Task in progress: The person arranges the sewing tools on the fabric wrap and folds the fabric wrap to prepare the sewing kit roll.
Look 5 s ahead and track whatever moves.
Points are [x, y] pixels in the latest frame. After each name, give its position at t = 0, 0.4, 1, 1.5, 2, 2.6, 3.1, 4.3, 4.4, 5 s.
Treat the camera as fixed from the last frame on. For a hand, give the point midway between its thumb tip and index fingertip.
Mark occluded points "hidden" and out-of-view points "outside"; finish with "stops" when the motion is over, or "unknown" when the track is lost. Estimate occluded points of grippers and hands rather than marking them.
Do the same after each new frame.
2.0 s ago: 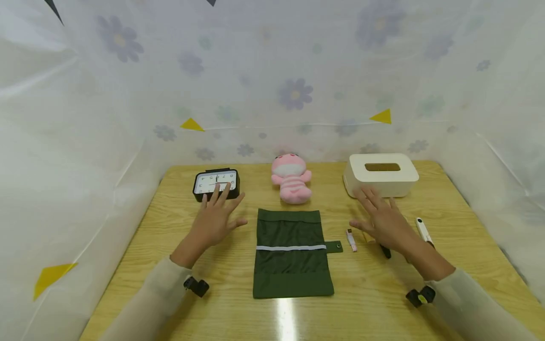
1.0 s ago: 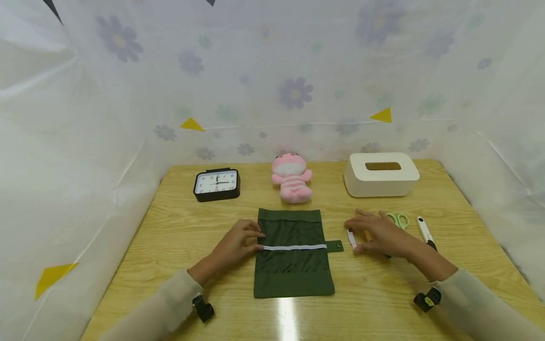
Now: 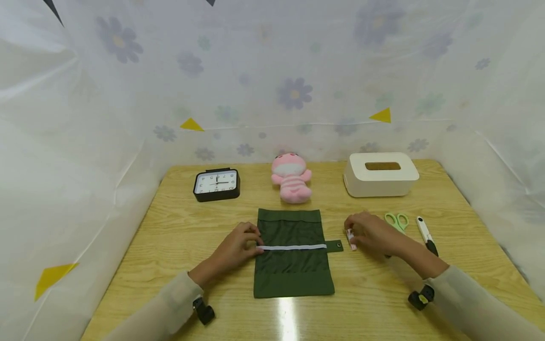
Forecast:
small pink and white sewing tool: [351, 240] [344, 237] [311, 233] [276, 232] [264, 238] [265, 244] stops
right hand: [350, 238] [344, 231] [311, 225] [279, 224] [266, 230] [265, 236] [265, 240] [276, 233] [281, 231] [320, 226]

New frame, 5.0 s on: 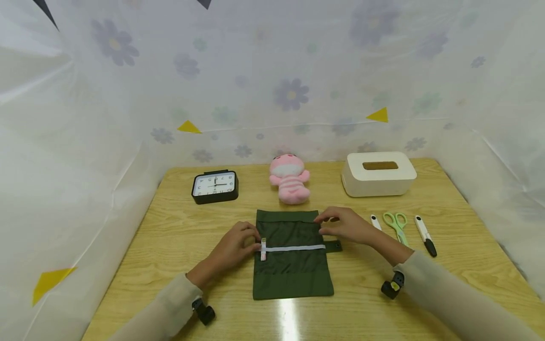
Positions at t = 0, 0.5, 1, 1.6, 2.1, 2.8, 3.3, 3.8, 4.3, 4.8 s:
yellow thread spool: [368, 235] [368, 235] [368, 235] [367, 234] [355, 231] [333, 229] [312, 230] [288, 231] [278, 236] [278, 237]
left hand: [264, 245] [273, 246] [274, 252] [273, 253] [276, 253] [278, 251] [278, 251] stops
right hand: [319, 226] [357, 225] [367, 234] [365, 235] [355, 232] [332, 229] [310, 233] [286, 228] [278, 233] [278, 236]

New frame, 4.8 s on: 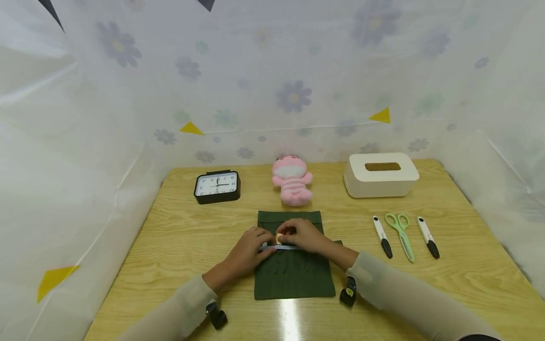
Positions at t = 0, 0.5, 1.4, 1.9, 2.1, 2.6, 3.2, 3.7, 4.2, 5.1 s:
white thread snips with black cap: [382, 237] [382, 237] [382, 237] [382, 237] [382, 237] [382, 237] [382, 237] [382, 237] [384, 237] [358, 226]
left hand: [279, 248] [278, 249] [278, 252] [279, 249] [279, 247] [282, 250] [283, 251] [289, 250] [291, 251] [295, 251]
right hand: [279, 237] [279, 239] [280, 244] [287, 241] [296, 238] [330, 226] [375, 216] [381, 224] [380, 226] [356, 210]

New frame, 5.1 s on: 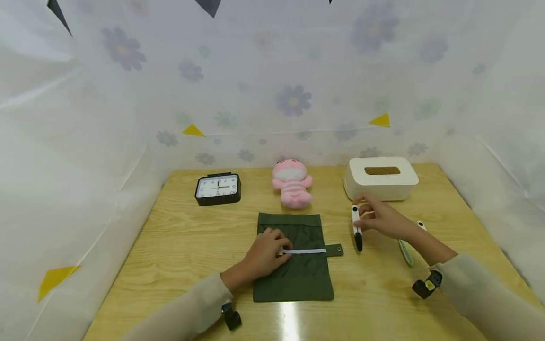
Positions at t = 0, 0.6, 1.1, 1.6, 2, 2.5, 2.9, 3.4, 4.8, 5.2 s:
white thread snips with black cap: [357, 228] [309, 221] [295, 228] [294, 241] [294, 250] [293, 264] stops
right hand: [355, 213] [313, 207] [297, 216] [293, 226] [293, 235] [294, 245] [294, 248] [312, 232] [396, 224] [394, 222]

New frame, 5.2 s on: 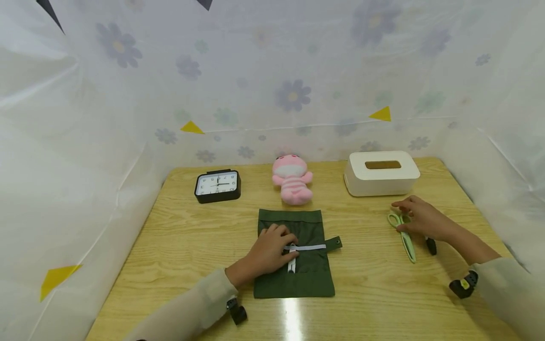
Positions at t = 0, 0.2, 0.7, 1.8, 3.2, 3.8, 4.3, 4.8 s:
light green scissors: [402, 230] [400, 232] [399, 230] [339, 208] [305, 232] [303, 244] [303, 248] [304, 249]
right hand: [395, 217] [394, 220] [390, 221] [341, 194] [305, 219] [302, 232] [301, 237] [301, 238]

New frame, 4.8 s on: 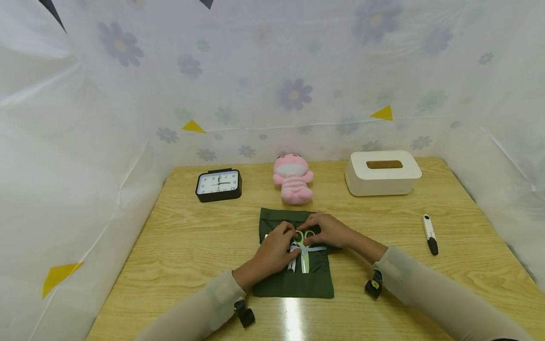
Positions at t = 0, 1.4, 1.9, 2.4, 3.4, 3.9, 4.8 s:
white thread snips with black cap: [430, 235] [430, 235] [430, 235] [405, 229] [352, 219] [338, 218] [322, 226]
left hand: [303, 245] [318, 250] stops
right hand: [302, 237] [428, 220] [429, 223] [406, 215] [351, 206] [338, 205] [324, 211]

